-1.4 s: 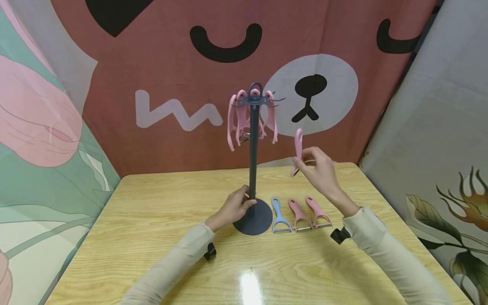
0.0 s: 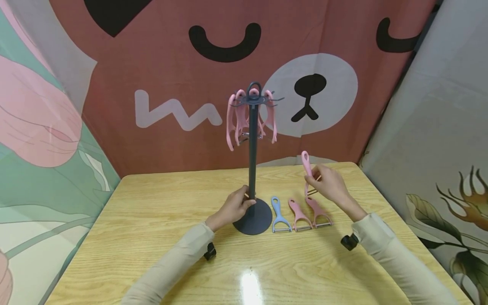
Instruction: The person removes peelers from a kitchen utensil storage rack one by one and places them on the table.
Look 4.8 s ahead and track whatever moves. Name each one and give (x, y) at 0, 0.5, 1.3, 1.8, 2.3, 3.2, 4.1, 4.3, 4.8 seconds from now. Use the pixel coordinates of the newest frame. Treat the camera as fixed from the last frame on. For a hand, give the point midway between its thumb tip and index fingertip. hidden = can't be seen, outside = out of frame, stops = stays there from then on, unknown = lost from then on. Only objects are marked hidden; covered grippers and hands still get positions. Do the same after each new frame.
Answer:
pink peeler: (309, 174) (316, 180) (326, 190) (333, 199) (338, 205) stops
right hand: (311, 178) (319, 185) (331, 195) (338, 203) (342, 209) (341, 211) (331, 194) (326, 192) (307, 188)

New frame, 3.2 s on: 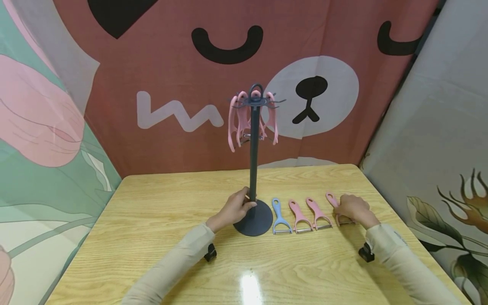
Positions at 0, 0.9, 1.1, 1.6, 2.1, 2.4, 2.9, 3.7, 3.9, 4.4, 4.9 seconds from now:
left hand: (258, 200) (258, 200) (258, 200) (257, 200) (252, 202) (248, 198) (238, 182) (224, 152) (222, 146) (223, 137) (233, 131)
right hand: (341, 213) (332, 196) (327, 193) (308, 189) (286, 190) (272, 190) (257, 190) (251, 187) stops

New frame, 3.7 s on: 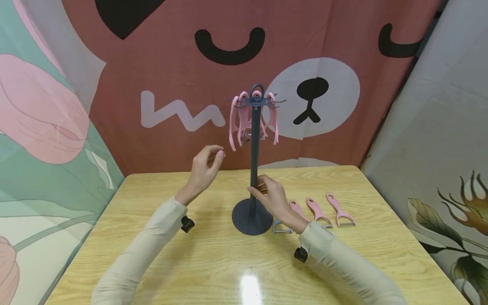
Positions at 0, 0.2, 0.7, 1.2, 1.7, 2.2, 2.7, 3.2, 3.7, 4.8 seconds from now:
pink peeler: (232, 124) (232, 124) (232, 124) (232, 124) (232, 124) (231, 124) (228, 122) (222, 124) (219, 132) (218, 147)
left hand: (225, 151) (223, 145) (224, 136) (234, 130) (235, 133) (233, 133) (231, 128) (226, 129) (222, 139) (221, 154)

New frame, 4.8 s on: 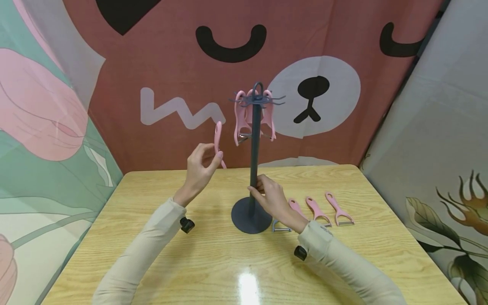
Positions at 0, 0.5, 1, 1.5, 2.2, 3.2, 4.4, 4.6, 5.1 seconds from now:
pink peeler: (218, 145) (219, 148) (218, 153) (216, 158) (217, 169) (218, 183) (219, 204) (219, 208) (219, 213)
left hand: (222, 152) (222, 156) (221, 161) (220, 164) (221, 174) (222, 187) (221, 205) (221, 208) (222, 214)

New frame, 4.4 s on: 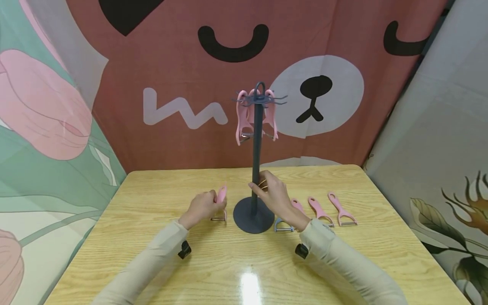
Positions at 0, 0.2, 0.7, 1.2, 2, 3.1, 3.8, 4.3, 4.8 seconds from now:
pink peeler: (220, 204) (220, 208) (221, 212) stops
left hand: (223, 204) (223, 208) (224, 214) (223, 213) (223, 198) (222, 172) (221, 152) (222, 137) (232, 131)

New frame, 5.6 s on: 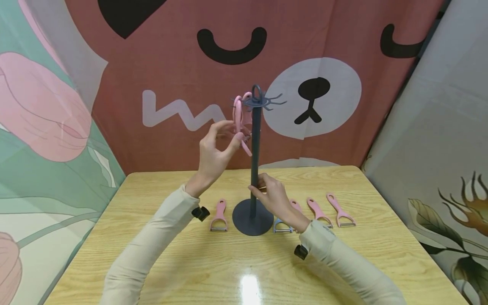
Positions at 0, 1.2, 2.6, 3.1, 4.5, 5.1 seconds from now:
pink peeler: (239, 126) (240, 126) (225, 120) (221, 123) (213, 141) (207, 149)
left hand: (239, 130) (240, 127) (226, 119) (222, 121) (214, 141) (208, 148)

